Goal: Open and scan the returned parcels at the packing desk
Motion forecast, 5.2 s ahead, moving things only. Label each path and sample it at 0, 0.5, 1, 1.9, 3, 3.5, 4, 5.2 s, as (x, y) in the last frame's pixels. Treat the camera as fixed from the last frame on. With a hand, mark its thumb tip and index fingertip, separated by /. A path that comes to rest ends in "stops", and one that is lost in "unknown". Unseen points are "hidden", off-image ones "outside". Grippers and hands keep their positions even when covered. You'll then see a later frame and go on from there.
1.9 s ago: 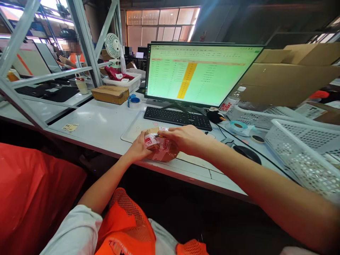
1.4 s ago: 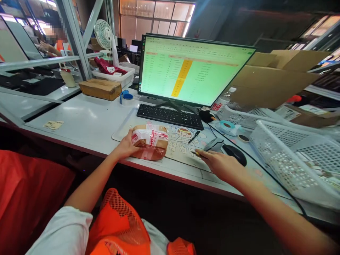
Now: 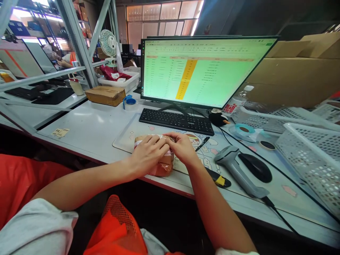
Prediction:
taped brown cardboard parcel: (157, 157) (157, 156) (157, 153) (157, 159) (155, 162) (165, 169) (176, 167) hidden
clear plastic wrapping bag: hidden hidden hidden hidden hidden (166, 173) (119, 116) hidden
left hand: (160, 152)/(166, 146) (161, 157)/(163, 157) (165, 169)/(163, 170) (158, 186)/(154, 165) (153, 164)/(158, 159) (163, 173)/(157, 166) (108, 133)/(110, 122) unknown
right hand: (162, 139)/(160, 137) (166, 143)/(162, 136) (167, 128)/(165, 133) (163, 165)/(159, 160) (160, 177)/(165, 186) (176, 176)/(176, 179) (188, 177)/(189, 175) unknown

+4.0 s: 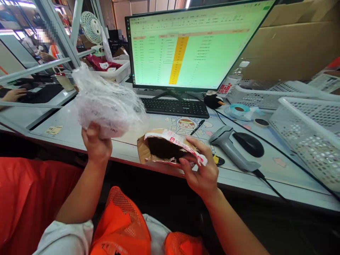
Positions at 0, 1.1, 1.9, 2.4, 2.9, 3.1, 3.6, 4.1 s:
clear plastic wrapping bag: (106, 105) hidden hidden (128, 131) (127, 125) (129, 132) (137, 131) (146, 129)

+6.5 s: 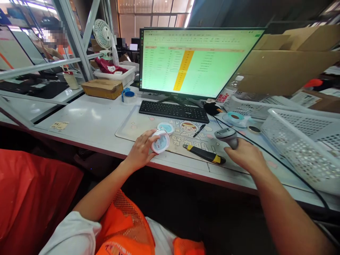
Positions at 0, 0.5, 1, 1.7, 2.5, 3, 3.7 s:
round white container with blue label: (160, 142) (166, 139) (164, 125) (152, 119) stops
round white container with blue label: (165, 129) (165, 129) (169, 131) (155, 124) stops
gray barcode scanner: (229, 138) (209, 146) (233, 150) stops
left hand: (157, 151)/(160, 137) (164, 149)/(166, 130) (166, 134)/(162, 119) (156, 126)/(150, 115) (205, 120)/(202, 111) (205, 123)/(204, 115) (157, 127)/(154, 116)
right hand: (225, 147)/(231, 145) (210, 152)/(206, 149) unknown

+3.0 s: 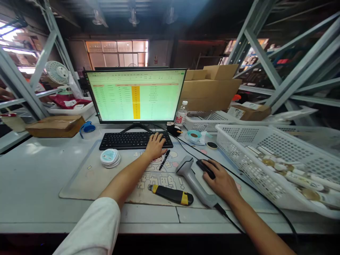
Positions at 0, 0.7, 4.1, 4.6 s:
left hand: (167, 149)/(165, 141) (118, 167)/(114, 152) (36, 222)/(49, 214) unknown

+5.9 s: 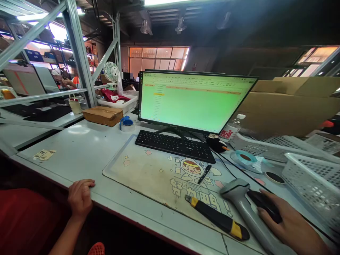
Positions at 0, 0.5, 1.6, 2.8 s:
right hand: (257, 205)/(259, 191) (258, 206)/(258, 192) (260, 208)/(256, 198) (263, 210)/(257, 199)

